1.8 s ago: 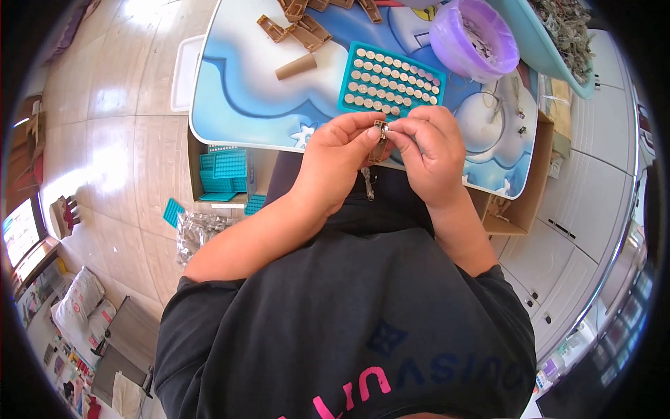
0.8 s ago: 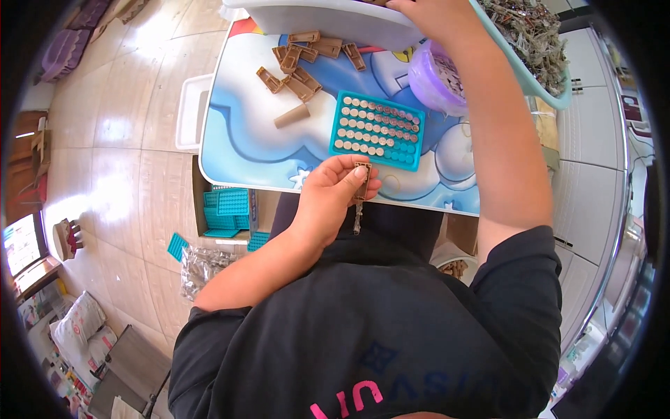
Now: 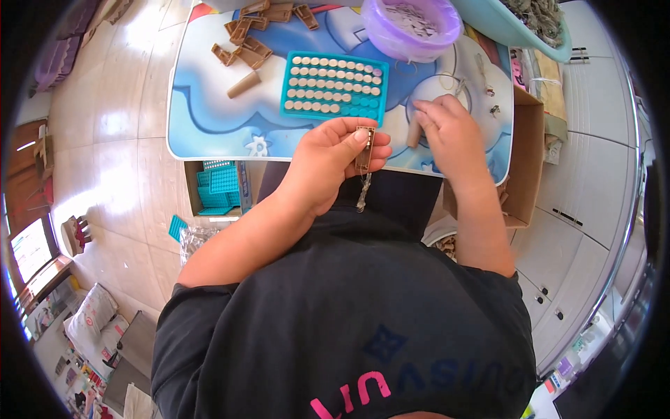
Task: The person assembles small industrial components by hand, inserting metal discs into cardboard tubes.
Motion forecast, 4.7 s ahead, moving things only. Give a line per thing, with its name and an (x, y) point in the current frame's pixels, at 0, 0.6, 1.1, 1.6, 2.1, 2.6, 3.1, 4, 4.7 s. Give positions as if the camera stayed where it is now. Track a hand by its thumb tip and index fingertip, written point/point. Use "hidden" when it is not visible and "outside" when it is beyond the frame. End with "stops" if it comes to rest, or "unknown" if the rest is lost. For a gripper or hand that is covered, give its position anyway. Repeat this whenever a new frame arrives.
brown plastic casing half: (364, 150) (398, 141) (414, 151) (385, 153) (375, 150) (385, 150) (385, 146) (352, 157) (352, 154)
rounded brown casing cover: (415, 132) (443, 126) (425, 153) (393, 156) (380, 148) (389, 154) (387, 147) (351, 157) (352, 154)
bundled LED wire with circuit board: (363, 194) (391, 183) (407, 200) (376, 204) (364, 209) hidden hidden (330, 204) (344, 198)
left hand: (364, 128)/(373, 126) (404, 119)/(407, 115) (411, 124)/(430, 128) (372, 133)/(395, 124) (382, 155)/(388, 127) (379, 165)/(375, 129) (372, 162)/(370, 151) (346, 135)/(367, 135) (343, 133)/(367, 128)
right hand: (418, 118)/(418, 111) (431, 151)/(456, 104) (417, 176)/(441, 124) (387, 181)/(408, 126) (371, 183)/(388, 130) (396, 159)/(394, 131) (403, 144)/(397, 130) (416, 13)/(414, 10) (378, 149)/(380, 143)

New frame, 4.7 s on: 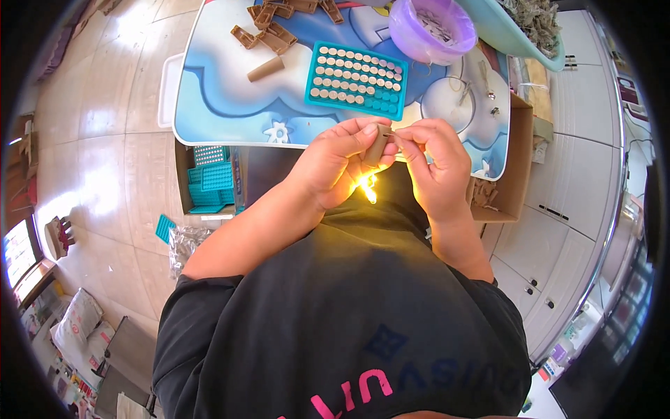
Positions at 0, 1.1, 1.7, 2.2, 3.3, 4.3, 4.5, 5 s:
brown plastic casing half: (377, 146) (383, 155) (399, 162) (401, 158) hidden hidden hidden hidden
rounded brown casing cover: (377, 146) (383, 155) (400, 160) (401, 157) hidden hidden hidden hidden
bundled LED wire with circuit board: hidden hidden hidden hidden hidden (483, 167) (418, 177) (393, 210)
small clear plastic pull tab: (390, 134) (398, 150) hidden hidden hidden hidden hidden hidden
left hand: (370, 124)/(390, 122) (377, 134)/(392, 132) (398, 157)/(398, 145) (383, 163)/(382, 148) (258, 19)/(247, 16) (419, 131)/(433, 146) (415, 126)/(428, 142) (406, 154)/(413, 170)
right hand: (403, 141)/(406, 135) (401, 155)/(410, 151) (410, 160)/(406, 143) (422, 172)/(413, 137) (521, 172)/(522, 168) (491, 163)/(488, 156) (437, 194)/(434, 191) (420, 152)/(422, 145)

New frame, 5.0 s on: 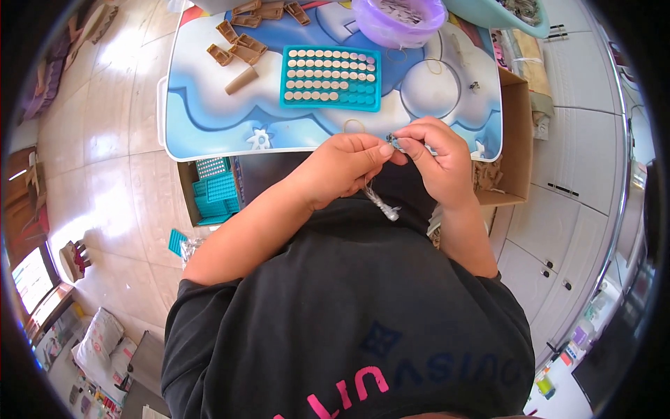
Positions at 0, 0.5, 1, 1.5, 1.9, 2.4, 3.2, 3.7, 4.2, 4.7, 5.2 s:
brown plastic casing half: hidden hidden hidden (367, 130) (372, 138) (369, 146) (350, 124) (343, 121) (339, 130) (324, 127) (324, 124)
bundled LED wire with circuit board: (381, 203) (377, 205) (399, 220) (364, 197) (365, 176) (354, 178) (350, 156) (354, 156) (343, 171) (326, 170) (329, 167)
small silver button battery: hidden hidden hidden hidden hidden hidden hidden hidden hidden (344, 87) (328, 113)
left hand: (388, 144)/(398, 160) (380, 144)/(391, 147) (345, 105)/(356, 83) (357, 119)/(366, 108) (362, 129)/(378, 111) (361, 126)/(375, 119) (342, 111)/(346, 103) (334, 108)/(339, 98) (333, 120)/(340, 105) (320, 120)/(330, 106) (317, 114)/(329, 106)
right hand: (402, 141)/(403, 133) (401, 134)/(406, 134) (384, 156)/(372, 164) (388, 141)/(393, 140) (389, 123)/(395, 121) (379, 128)/(386, 121) (344, 162)/(370, 126) (364, 152)/(365, 139) (351, 146)/(353, 131) (355, 92)/(355, 82) (337, 116)/(344, 110)

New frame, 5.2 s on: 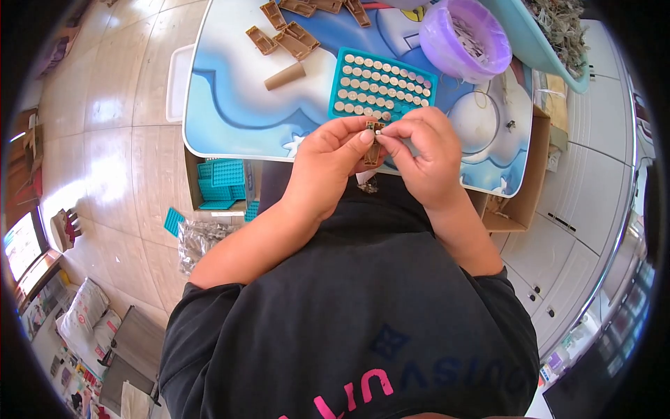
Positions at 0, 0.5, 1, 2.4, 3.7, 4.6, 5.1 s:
brown plastic casing half: (373, 144) (374, 143) (373, 144) (370, 146) (387, 157) (393, 163) (398, 165)
bundled LED wire with circuit board: (367, 186) (369, 186) (370, 186) (365, 191) (383, 200) (389, 202) (391, 206)
rounded brown casing cover: (292, 45) (292, 45) (292, 45) (292, 45) (456, 117) (464, 129) (415, 172)
small silver button battery: hidden (387, 114) (380, 130) hidden hidden hidden hidden
left hand: (365, 129)/(375, 122) (367, 130)/(376, 121) (366, 130)/(373, 121) (371, 130)/(376, 125) (389, 135)/(396, 134) (398, 142)/(406, 137) (395, 141)/(412, 141)
right hand: (386, 137)/(397, 133) (395, 122)/(401, 116) (389, 133)/(398, 130) (383, 144)/(384, 136) (478, 122)/(468, 119) (451, 125)/(482, 110) (402, 194)/(435, 144)

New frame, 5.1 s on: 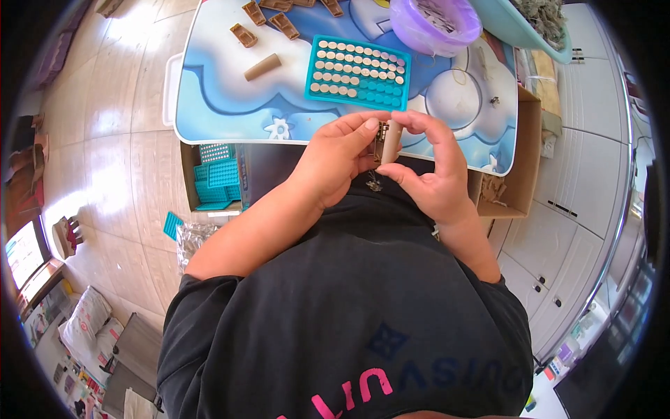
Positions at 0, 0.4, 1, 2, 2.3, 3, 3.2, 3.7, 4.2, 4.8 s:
brown plastic casing half: (378, 142) (381, 142) (392, 143) (390, 132) (385, 128) (373, 132) (376, 134) (372, 132) stops
bundled LED wire with circuit board: (374, 183) (372, 184) hidden hidden hidden (352, 171) (353, 173) (350, 171) (351, 170) (361, 169)
rounded brown casing cover: (392, 142) (385, 142) (395, 144) (391, 131) (386, 126) (372, 132) (376, 134) (372, 132) stops
small clear plastic pull tab: hidden hidden hidden hidden hidden hidden hidden hidden (438, 5) (402, 103)
left hand: (372, 118)/(391, 118) (374, 119)/(394, 119) (398, 157)/(394, 112) (386, 133)/(396, 117) (384, 127)/(393, 115) (368, 113)/(384, 110) (374, 116)/(385, 116) (369, 114)/(383, 111) (369, 112)/(382, 110) (366, 108)/(387, 106)
right hand: (383, 168)/(408, 113) (379, 168)/(403, 113) (399, 149)/(402, 124) (447, 79)/(449, 63) (429, 13)/(423, 3) (461, 15)/(456, 10) outside (443, 8)/outside (448, 6)/(445, 0) (416, 114)/(411, 100)

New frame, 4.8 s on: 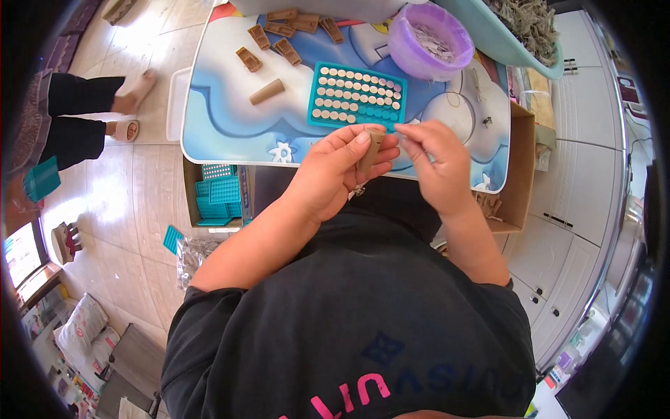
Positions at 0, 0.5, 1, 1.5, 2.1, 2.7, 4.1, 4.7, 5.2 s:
brown plastic casing half: (370, 152) (378, 160) (384, 162) (385, 165) (382, 166) (502, 169) hidden hidden hidden
bundled LED wire with circuit board: (358, 191) (369, 202) (374, 203) (375, 206) (366, 206) hidden hidden hidden hidden
rounded brown casing cover: (370, 152) (378, 160) (384, 162) (385, 165) (382, 166) (502, 169) hidden hidden hidden
brown plastic casing half: (287, 51) (287, 51) (287, 51) (287, 51) (287, 51) (287, 51) hidden hidden (358, 158)
bundled LED wire with circuit board: hidden hidden hidden hidden hidden hidden (408, 202) (379, 207) (404, 264)
small clear plastic pull tab: (397, 128) (408, 147) (394, 156) (395, 157) (394, 161) hidden hidden hidden hidden
left hand: (363, 133)/(383, 130) (371, 141)/(391, 141) (375, 139)/(396, 145) (380, 145)/(401, 148) (377, 146)/(396, 151) (307, 77)/(329, 58) (419, 175)/(420, 166) (400, 168)/(397, 172) (354, 133)/(366, 113)
right hand: (410, 138)/(405, 125) (415, 149)/(417, 147) (397, 159)/(403, 153) (400, 157)/(406, 155) (396, 158)/(402, 156) (517, 180)/(516, 160) (452, 173)/(431, 164) (413, 164)/(418, 151) (379, 202)/(377, 203)

